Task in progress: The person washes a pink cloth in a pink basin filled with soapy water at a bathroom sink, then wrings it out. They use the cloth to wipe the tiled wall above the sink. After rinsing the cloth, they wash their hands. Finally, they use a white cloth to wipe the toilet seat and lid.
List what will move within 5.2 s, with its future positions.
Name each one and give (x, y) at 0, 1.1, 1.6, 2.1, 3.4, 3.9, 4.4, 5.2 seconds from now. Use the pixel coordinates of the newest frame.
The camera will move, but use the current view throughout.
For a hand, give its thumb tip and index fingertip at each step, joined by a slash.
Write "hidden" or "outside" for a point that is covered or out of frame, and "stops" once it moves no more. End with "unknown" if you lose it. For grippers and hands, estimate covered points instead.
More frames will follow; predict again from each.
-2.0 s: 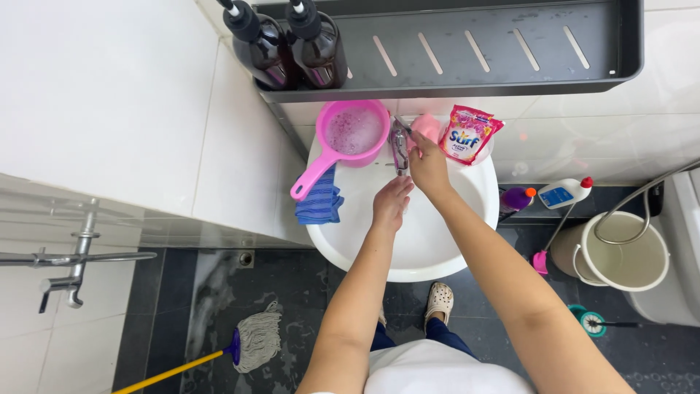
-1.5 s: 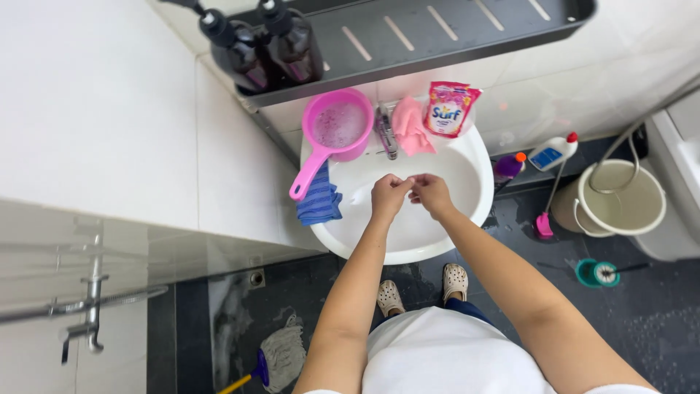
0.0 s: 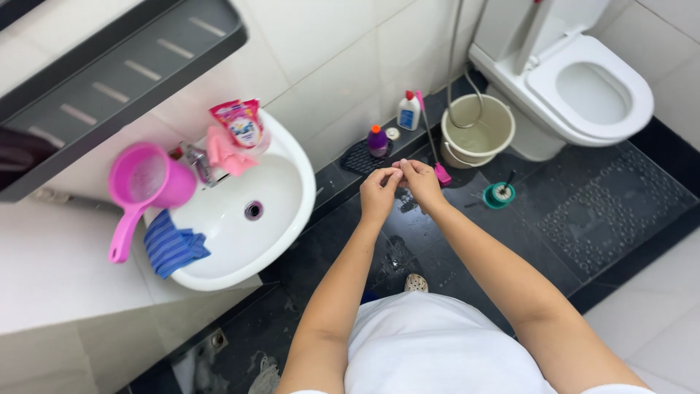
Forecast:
pink plastic water dipper: (145, 181) (145, 181) (145, 181) (145, 181) (145, 181) (192, 184) (286, 203) (287, 186)
left hand: (399, 173)/(398, 170) (562, 149)/(565, 154) (575, 141)/(571, 142) (478, 136)/(478, 136) (201, 200)/(189, 193) (176, 228)/(147, 212) (246, 238)/(233, 210) (309, 184)/(312, 186)
right hand: (403, 160)/(394, 166) (563, 165)/(563, 162) (576, 144)/(569, 146) (479, 139)/(486, 142) (225, 183)/(224, 179) (185, 177)/(175, 175) (288, 217)/(291, 212) (303, 184)/(304, 174)

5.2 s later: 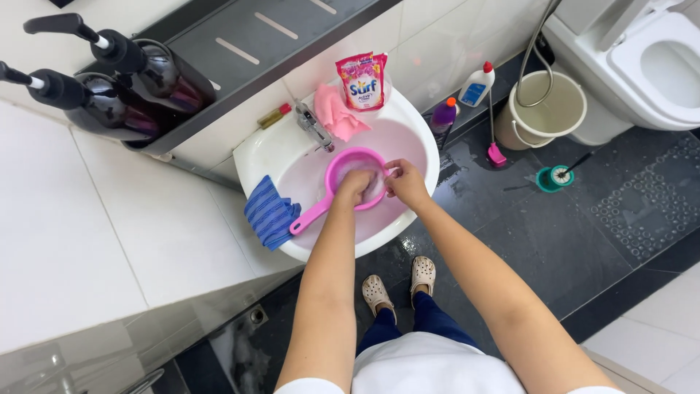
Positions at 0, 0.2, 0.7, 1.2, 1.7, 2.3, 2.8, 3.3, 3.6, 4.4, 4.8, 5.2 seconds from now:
white toilet lid: (640, 13) (640, 13) (640, 13) (640, 13) (640, 13) (640, 13) (640, 13) (640, 13) (640, 13) (640, 13) (640, 13) outside
left hand: (374, 179)/(374, 180) (374, 167)/(379, 165) (347, 175)/(346, 168) (370, 169)/(372, 174) (381, 168)/(382, 159) (567, 157)/(564, 151) outside outside outside outside outside outside
right hand: (385, 181)/(385, 170) (382, 176)/(384, 169) (364, 169)/(361, 162) (371, 177)/(365, 174) (396, 176)/(390, 166) (565, 157)/(562, 149) outside outside outside outside outside outside

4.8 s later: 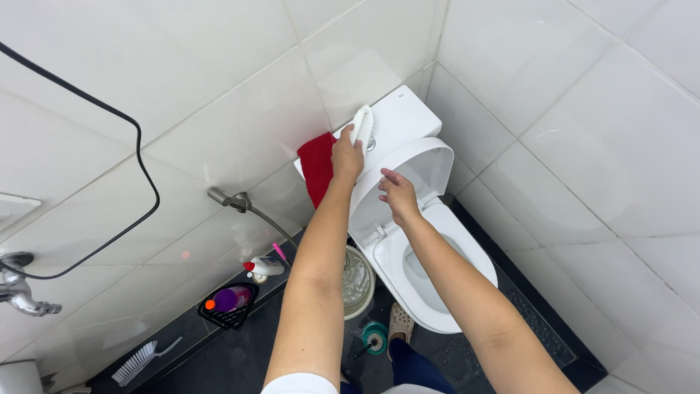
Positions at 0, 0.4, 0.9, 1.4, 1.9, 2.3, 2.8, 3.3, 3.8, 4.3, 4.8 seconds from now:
white scrub brush: (362, 127) (375, 149) (407, 206) (450, 276) (454, 269) (453, 267) (407, 305) outside outside outside outside
white toilet lid: (405, 184) (405, 184) (443, 195) (451, 246) (442, 229) (456, 242) stops
left hand: (359, 142)/(350, 126) (364, 145)/(361, 142) (393, 204)/(395, 195) (442, 274)/(443, 268) (446, 277)/(448, 273) (445, 278)/(447, 272) (399, 318)/(398, 312) outside outside outside outside
right hand: (382, 180)/(381, 171) (380, 172)/(381, 166) (441, 207)/(453, 210) (485, 288)/(496, 300) (472, 296)/(482, 300) (470, 297)/(477, 295) (432, 314)/(430, 310) outside outside outside outside

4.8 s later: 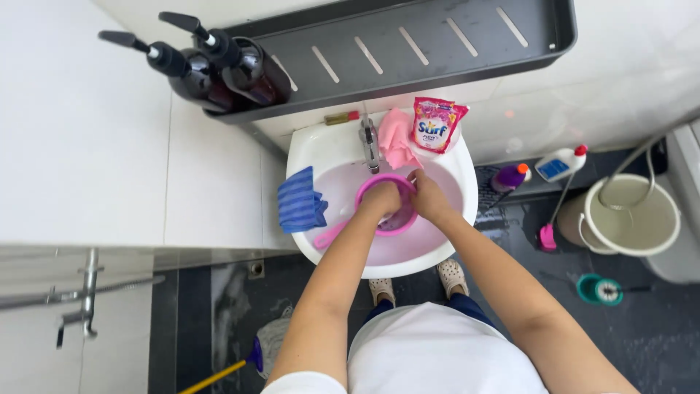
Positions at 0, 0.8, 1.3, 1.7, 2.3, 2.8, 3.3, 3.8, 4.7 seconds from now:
pink plastic water dipper: (388, 206) (397, 193) (414, 210) (440, 215) (626, 278) outside outside outside outside
white scrub brush: (385, 216) (387, 190) (405, 203) (448, 220) (614, 271) outside outside outside outside
left hand: (393, 204)/(394, 201) (379, 192)/(384, 188) (395, 204)/(403, 193) (448, 211)/(455, 209) (624, 269)/(611, 255) outside outside outside outside
right hand: (410, 191)/(412, 180) (387, 211)/(384, 217) (385, 226)/(380, 224) (417, 257)/(424, 256) (562, 318)/(572, 301) outside outside outside outside

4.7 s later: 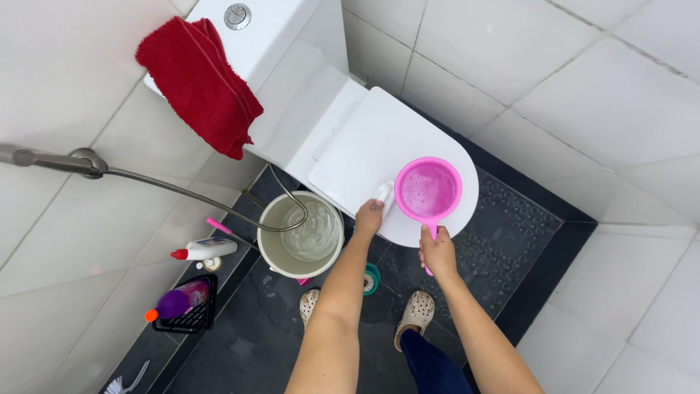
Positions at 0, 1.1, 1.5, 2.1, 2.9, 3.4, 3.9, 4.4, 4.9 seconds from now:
pink plastic water dipper: (428, 190) (419, 177) (450, 179) (463, 164) (472, 152) (515, 164) (525, 157) (520, 176) (527, 178)
white scrub brush: (383, 197) (386, 186) (397, 186) (381, 120) (384, 99) (438, 117) (464, 132) (452, 148) (453, 163)
left hand: (381, 203)/(380, 204) (383, 183)/(382, 178) (385, 185)/(384, 180) (386, 129)/(383, 126) (383, 103)/(380, 102) (441, 128)/(438, 126) (468, 138)/(466, 136) (455, 157)/(455, 153) (446, 167)/(444, 164)
right hand: (422, 224)/(425, 233) (412, 212)/(421, 217) (440, 206)/(435, 217) (446, 195)/(450, 200) (466, 185)/(471, 190) (504, 192)/(506, 200) (517, 188)/(521, 195) (509, 209)/(519, 212) (508, 209)/(511, 216)

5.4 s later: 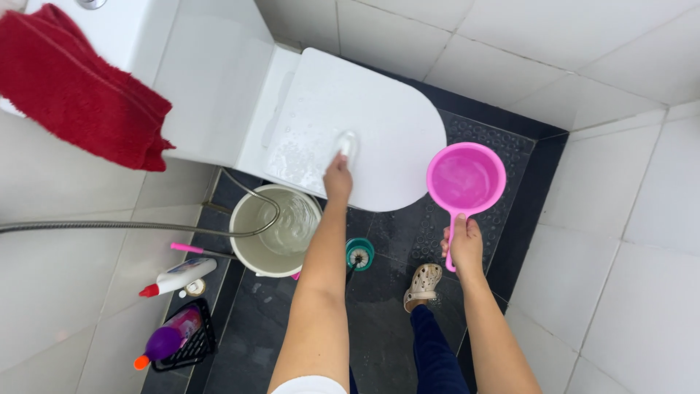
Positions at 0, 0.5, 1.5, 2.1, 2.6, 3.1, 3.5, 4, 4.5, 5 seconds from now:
pink plastic water dipper: (465, 180) (461, 179) (378, 207) (337, 219) (309, 165) (305, 116) (315, 122) (337, 105) (389, 106) (428, 136)
white scrub brush: (346, 149) (368, 148) (321, 205) (260, 186) (285, 156) (247, 168) (275, 104) (302, 95) (309, 88) (384, 130)
left hand: (345, 158)/(343, 153) (362, 157)/(361, 153) (319, 216)/(318, 210) (272, 198)/(274, 191) (291, 170)/(292, 162) (251, 174)/(248, 169) (273, 110)/(273, 108) (292, 98)/(293, 95) (318, 95)/(318, 92) (384, 142)/(387, 138)
right hand: (461, 213)/(450, 222) (463, 213)/(451, 218) (383, 242)/(380, 250) (337, 259)/(343, 261) (309, 215)/(324, 209) (314, 156)/(319, 162) (326, 157)/(328, 168) (348, 139)/(347, 152) (392, 145)/(393, 152) (427, 174)/(427, 181)

